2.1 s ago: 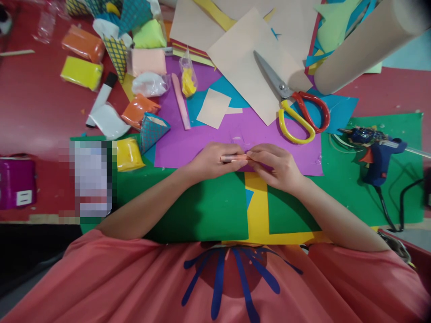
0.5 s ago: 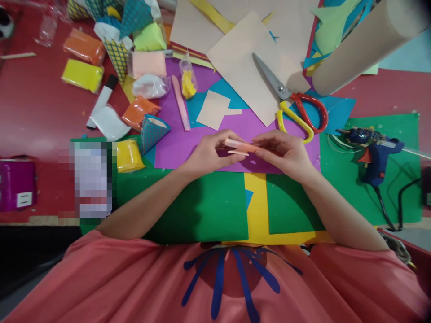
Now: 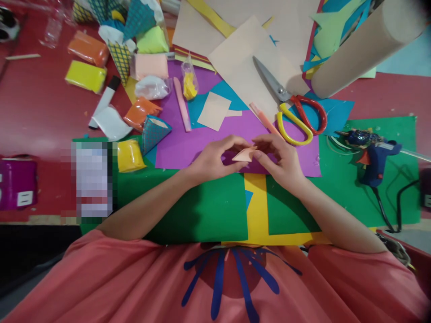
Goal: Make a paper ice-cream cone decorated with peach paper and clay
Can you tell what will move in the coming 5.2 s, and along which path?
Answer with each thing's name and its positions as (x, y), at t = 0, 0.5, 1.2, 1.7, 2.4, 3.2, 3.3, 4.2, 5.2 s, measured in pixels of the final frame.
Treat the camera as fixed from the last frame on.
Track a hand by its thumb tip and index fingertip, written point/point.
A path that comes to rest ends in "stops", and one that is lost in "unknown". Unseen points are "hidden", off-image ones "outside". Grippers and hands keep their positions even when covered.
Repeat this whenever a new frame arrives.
small curled peach paper cutout: (243, 156) (245, 160) (239, 155) (241, 154) (251, 150) (250, 149) (249, 148) (246, 155) (245, 152)
left hand: (250, 165)/(250, 148) (251, 166)/(246, 163) (246, 156)/(238, 158) (252, 157)/(239, 157) (245, 155)/(244, 156) (248, 157)/(246, 149) (248, 157)/(247, 146) (239, 143)/(235, 150) (244, 154)/(242, 151)
right hand: (253, 150)/(251, 143) (247, 157)/(251, 160) (246, 158)/(243, 160) (250, 158)/(247, 162) (247, 153)/(251, 141) (244, 158)/(250, 149) (244, 156)/(249, 149) (252, 152)/(249, 157) (254, 153)/(247, 157)

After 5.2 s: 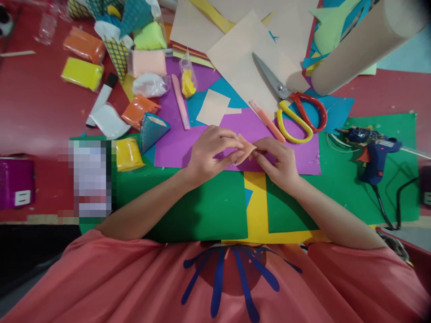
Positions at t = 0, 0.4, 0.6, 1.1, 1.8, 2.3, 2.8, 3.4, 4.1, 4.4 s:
small curled peach paper cutout: (245, 150) (245, 157) (245, 154) (244, 153) (246, 151) (248, 154) (249, 158) (245, 160) (243, 157) (249, 158)
left hand: (243, 152)/(242, 149) (242, 152)/(247, 157) (249, 168)/(247, 153) (245, 160)/(249, 150) (244, 152)/(240, 150) (244, 153)/(242, 153) (247, 158)/(243, 159) (251, 170)/(239, 161) (247, 155)/(241, 159) (246, 151)/(240, 157)
right hand: (254, 151)/(247, 155) (256, 151)/(246, 154) (257, 151)/(246, 153) (256, 153)/(246, 154) (250, 155)/(246, 156) (251, 155)/(245, 156) (248, 156)/(246, 158) (245, 163)/(243, 163) (246, 155)/(246, 158) (250, 155)/(246, 156)

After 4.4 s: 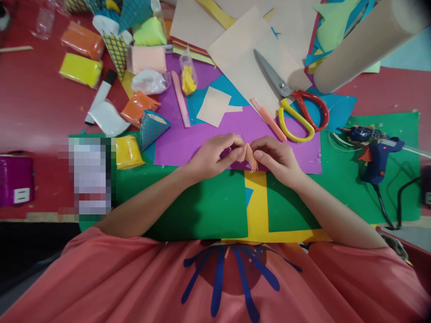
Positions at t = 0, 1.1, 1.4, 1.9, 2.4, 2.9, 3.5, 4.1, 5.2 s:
small curled peach paper cutout: (250, 156) (247, 156) (249, 157) (246, 157) (247, 159) (250, 160) (250, 159) (246, 155) (237, 161)
left hand: (247, 150)/(241, 155) (248, 156)/(247, 155) (249, 160)/(247, 158) (245, 154)/(245, 154) (247, 154)/(244, 156) (252, 164)/(243, 159) (251, 161)/(244, 161) (243, 150)/(246, 150) (244, 162)/(239, 162)
right hand: (251, 153)/(246, 155) (247, 154)/(249, 156) (247, 158)/(248, 160) (245, 165)/(245, 157) (247, 161)/(247, 157) (252, 158)/(249, 159) (253, 157)/(249, 161) (254, 150)/(250, 148) (246, 163)/(247, 165)

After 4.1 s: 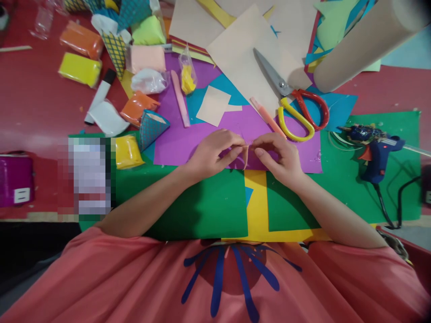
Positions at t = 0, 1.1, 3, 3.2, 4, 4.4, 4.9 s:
small curled peach paper cutout: (246, 154) (237, 161) (237, 167) (236, 171) (248, 138) (233, 113) (233, 113)
teal paper cone with peach filling: (152, 127) (152, 127) (152, 127) (152, 127) (152, 127) (155, 126) (167, 123)
left hand: (243, 149)/(246, 150) (244, 161)/(238, 162) (241, 167)/(227, 173) (241, 176)/(223, 176) (234, 157)/(230, 159) (146, 128)/(131, 109) (178, 136)/(162, 122)
right hand: (254, 149)/(250, 148) (245, 162)/(247, 164) (246, 167)/(241, 171) (246, 171)/(241, 175) (259, 144)/(258, 148) (266, 137)/(261, 138) (265, 134)/(264, 142)

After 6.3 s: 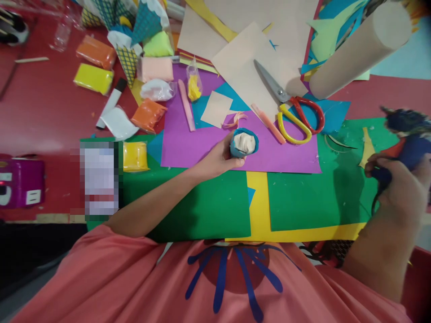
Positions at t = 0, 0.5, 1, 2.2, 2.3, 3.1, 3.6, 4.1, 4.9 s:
blue hot glue gun: (412, 142) (319, 127) (299, 141) stops
left hand: (245, 161)/(246, 144) (251, 159)/(243, 136) (252, 159)/(243, 139) (250, 158)/(243, 137) (250, 159)/(244, 139) (248, 156)/(243, 138) (247, 150)/(247, 141) (243, 145)/(245, 148) (239, 138)/(241, 149)
right hand: (373, 150)/(388, 153) (301, 143)/(306, 143) (273, 152)/(279, 155) (274, 150)/(286, 160) (274, 150)/(287, 160) (274, 150)/(289, 160) (276, 150)/(288, 158) (274, 150)/(286, 155) (272, 151)/(284, 156)

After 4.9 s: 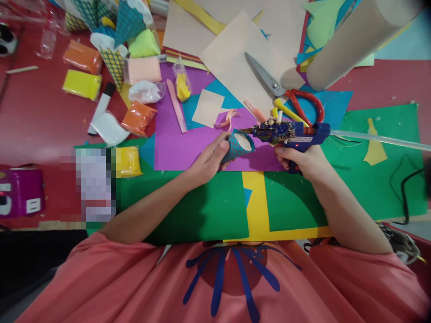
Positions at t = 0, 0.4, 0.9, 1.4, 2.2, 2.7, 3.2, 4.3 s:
left hand: (228, 139)/(235, 149) (228, 138)/(236, 150) (222, 134)/(234, 142) (219, 134)/(233, 140) (223, 137)/(236, 145) (223, 134)/(233, 149) (231, 141)/(234, 142) (236, 148)/(237, 138)

